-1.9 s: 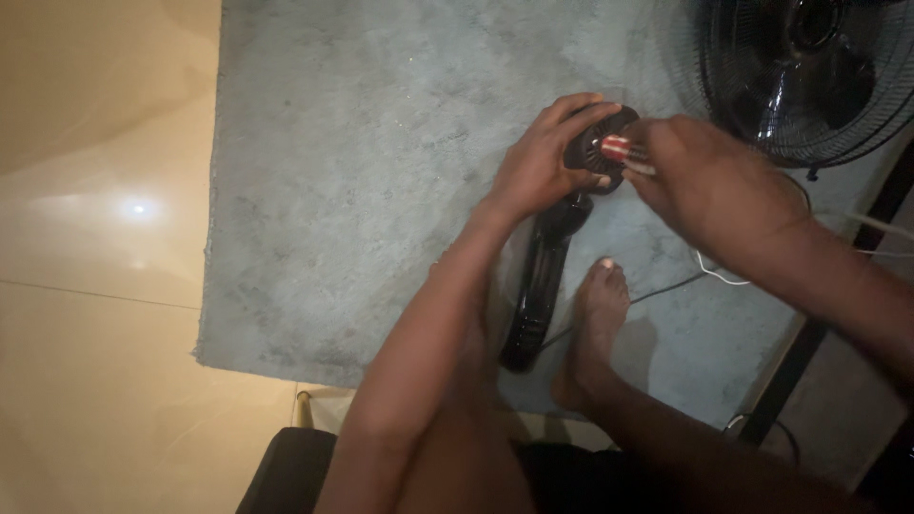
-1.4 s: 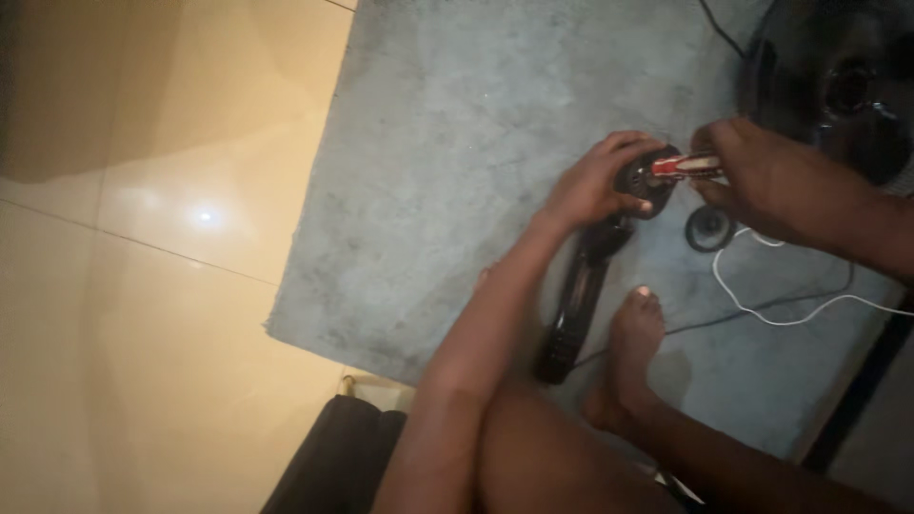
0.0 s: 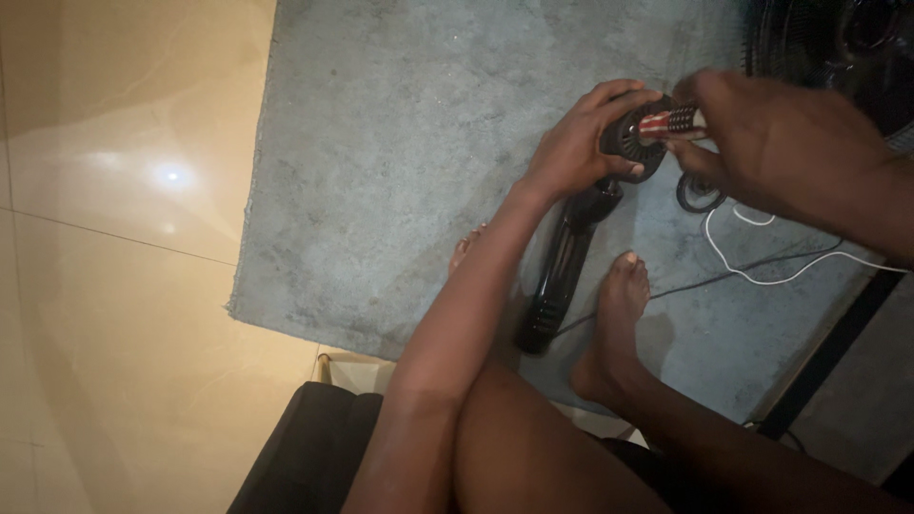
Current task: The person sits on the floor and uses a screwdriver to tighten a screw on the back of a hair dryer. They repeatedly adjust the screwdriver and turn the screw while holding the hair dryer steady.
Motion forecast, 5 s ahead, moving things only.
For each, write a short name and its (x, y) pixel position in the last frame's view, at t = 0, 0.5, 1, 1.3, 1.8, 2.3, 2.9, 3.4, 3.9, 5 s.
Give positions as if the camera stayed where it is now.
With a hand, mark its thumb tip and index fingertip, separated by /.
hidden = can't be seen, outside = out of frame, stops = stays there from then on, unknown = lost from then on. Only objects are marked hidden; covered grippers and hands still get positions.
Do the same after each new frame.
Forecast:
right hand: (662, 157)/(709, 101) (671, 159)/(724, 112) (659, 156)/(696, 104) (663, 150)/(691, 93) (672, 157)/(730, 106) (676, 145)/(712, 92) (664, 148)/(703, 88) (680, 157)/(727, 110) (688, 157)/(694, 95) (674, 156)/(694, 91)

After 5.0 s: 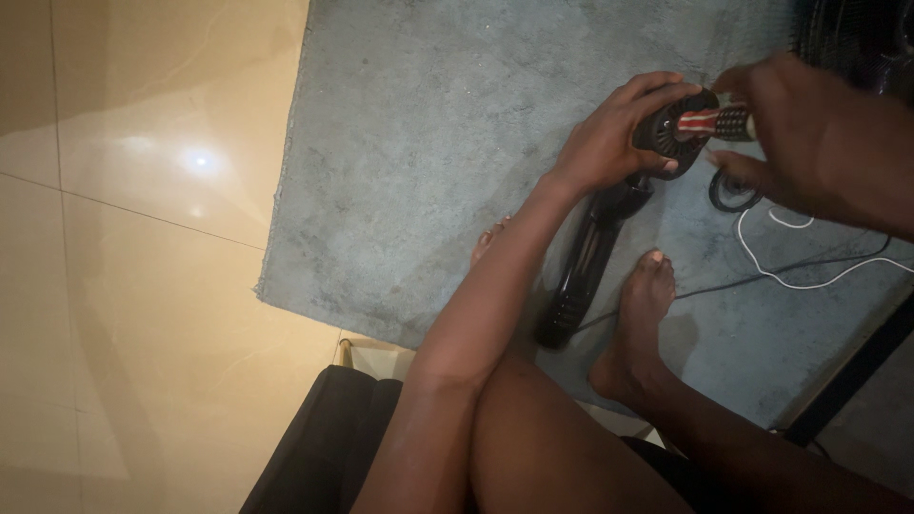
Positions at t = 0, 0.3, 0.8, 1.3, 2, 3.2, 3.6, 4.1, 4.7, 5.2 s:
stars-and-stripes screwdriver: (713, 123) (712, 112) (711, 115) (697, 124) (690, 119) (709, 118) (717, 111) (733, 105) (723, 107) (736, 101)
left hand: (672, 177)/(695, 86) (667, 178)/(691, 89) (672, 156)/(674, 72) (523, 244)/(521, 215) (598, 190)/(596, 162) (666, 169)/(673, 86) stops
right hand: (704, 154)/(728, 87) (732, 149)/(735, 101) (709, 158)/(735, 101) (698, 146)/(735, 98) (702, 145)/(703, 100) (699, 137)/(719, 113) (691, 137)/(702, 117) (734, 136)/(735, 101) (710, 134)/(714, 102) (732, 138)/(735, 88)

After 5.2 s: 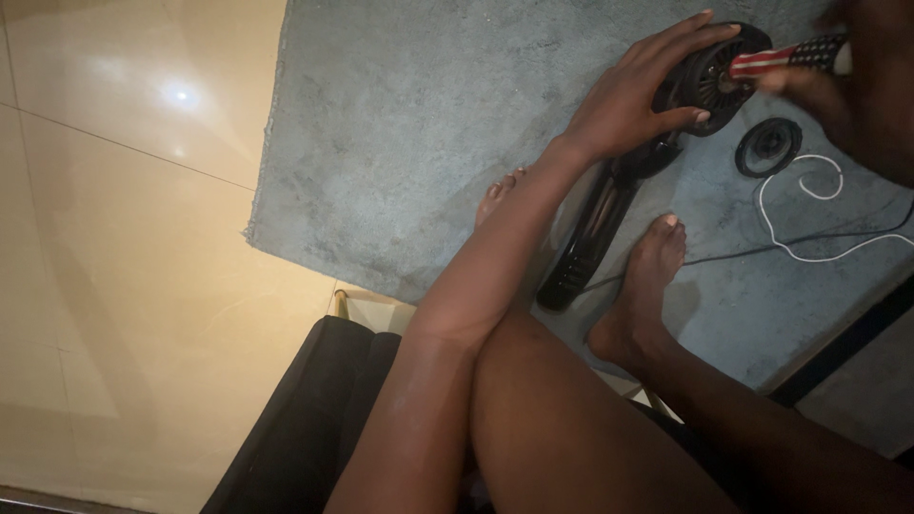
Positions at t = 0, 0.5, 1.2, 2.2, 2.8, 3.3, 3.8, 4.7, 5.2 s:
stars-and-stripes screwdriver: (785, 59) (783, 64) (770, 63) (772, 72) (767, 69) (765, 70) (764, 71) (768, 66) (765, 61)
right hand: (774, 101)/(787, 44) (780, 97)/(772, 60) (767, 93)/(779, 41) (767, 88)/(768, 48) (778, 88)/(770, 73) (769, 105)/(777, 49) (764, 104)/(780, 57) (757, 112)/(768, 54) (752, 99)/(753, 55)

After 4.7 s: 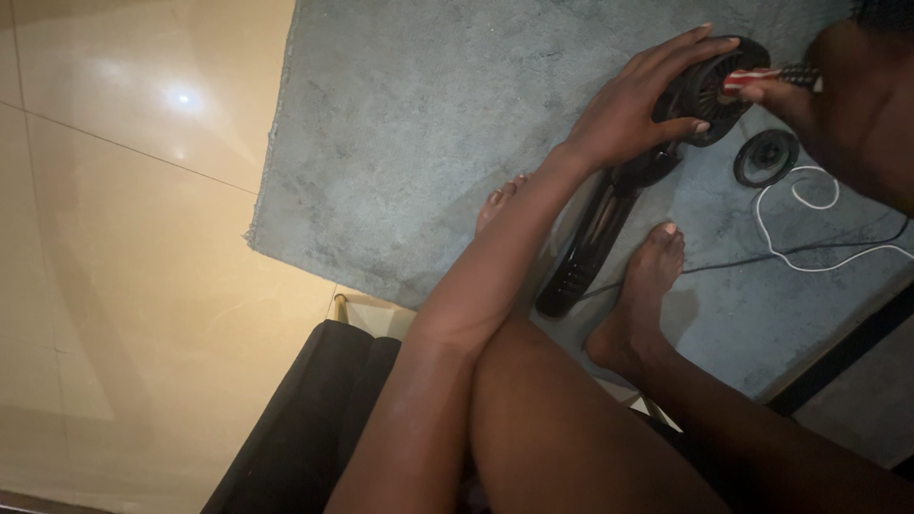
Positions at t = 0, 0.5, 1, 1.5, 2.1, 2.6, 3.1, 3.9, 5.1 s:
stars-and-stripes screwdriver: (768, 79) (765, 73) (771, 76) (766, 75) (764, 78) (766, 74) (766, 81) (852, 69) (824, 96)
right hand: (757, 123)/(769, 67) (753, 111)/(754, 68) (769, 99)/(773, 66) (766, 100)/(797, 51) (771, 107)/(785, 65) (754, 95)/(781, 86) (748, 108)/(763, 78) (785, 103)/(788, 98) (801, 112)/(809, 118)

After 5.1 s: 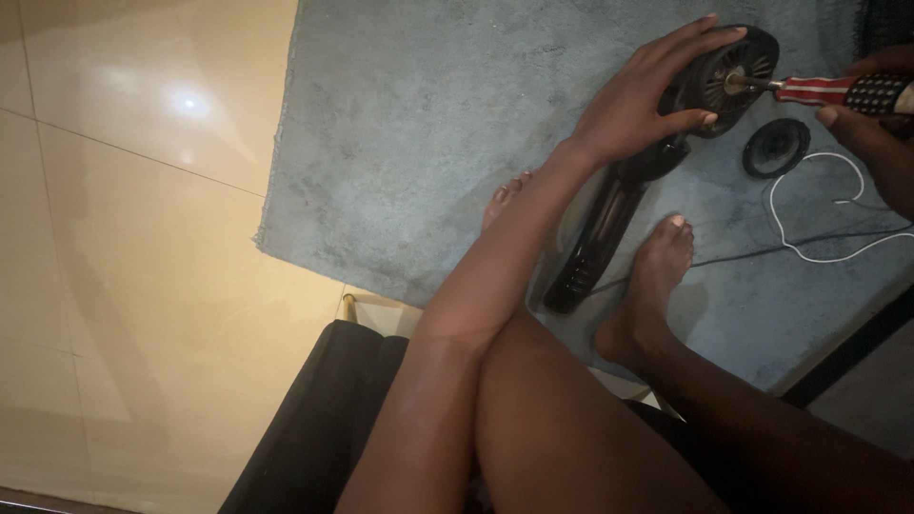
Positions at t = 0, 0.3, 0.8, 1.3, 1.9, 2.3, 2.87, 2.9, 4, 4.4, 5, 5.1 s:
stars-and-stripes screwdriver: (837, 91) (834, 92) (818, 95) (817, 89) (820, 89) (813, 91) (818, 86) (815, 87) (813, 93) (803, 98) (766, 115) (762, 112)
black fan motor with neck (hair-dryer shaped): (648, 164) (647, 164) (647, 167) (648, 168) (647, 168) (645, 168) (648, 169) (647, 169) (647, 171) (650, 172) (632, 177) (632, 177)
left hand: (710, 130)/(732, 35) (709, 130)/(728, 36) (711, 134)/(729, 38) (713, 133)/(731, 39) (710, 133)/(731, 36) (710, 133)/(729, 37) (711, 133)/(732, 37) (711, 133)/(732, 36) (709, 136)/(729, 41) (708, 137)/(729, 44) (682, 146)/(707, 54) (678, 147)/(705, 56)
right hand: (813, 108)/(821, 114) (819, 117)/(838, 108) (824, 122)/(853, 92) (811, 121)/(837, 93) (825, 106)/(840, 96) (828, 103)/(830, 97) (823, 109)/(838, 85) (822, 108)/(837, 83) (822, 115)/(838, 102) (806, 121)/(839, 87) (766, 146)/(792, 106) (760, 132)/(799, 107)

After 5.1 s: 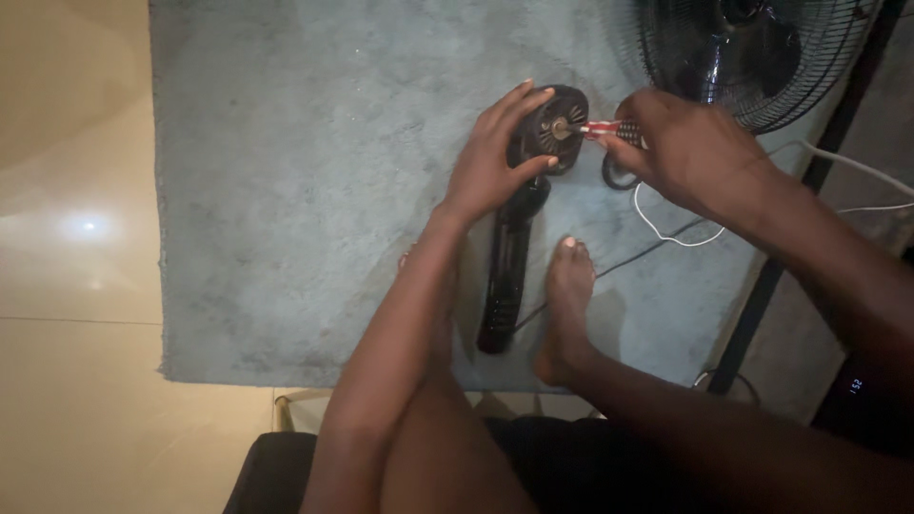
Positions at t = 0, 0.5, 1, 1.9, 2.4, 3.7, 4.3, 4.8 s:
stars-and-stripes screwdriver: (606, 130) (624, 130) (609, 129) (601, 138) (604, 138) (615, 136) (622, 176) (625, 159)
left hand: (552, 169)/(548, 91) (555, 167)/(548, 90) (552, 168)/(546, 90) (563, 172)/(556, 91) (561, 173)/(554, 91) (556, 165)/(547, 86) (551, 159)/(513, 78) (547, 162)/(511, 74)
right hand: (608, 148)/(634, 120) (632, 164)/(638, 114) (606, 154)/(642, 125) (606, 160)/(628, 135) (607, 156)/(626, 140) (614, 155)/(623, 136) (621, 190)/(618, 172) (617, 170)/(633, 146)

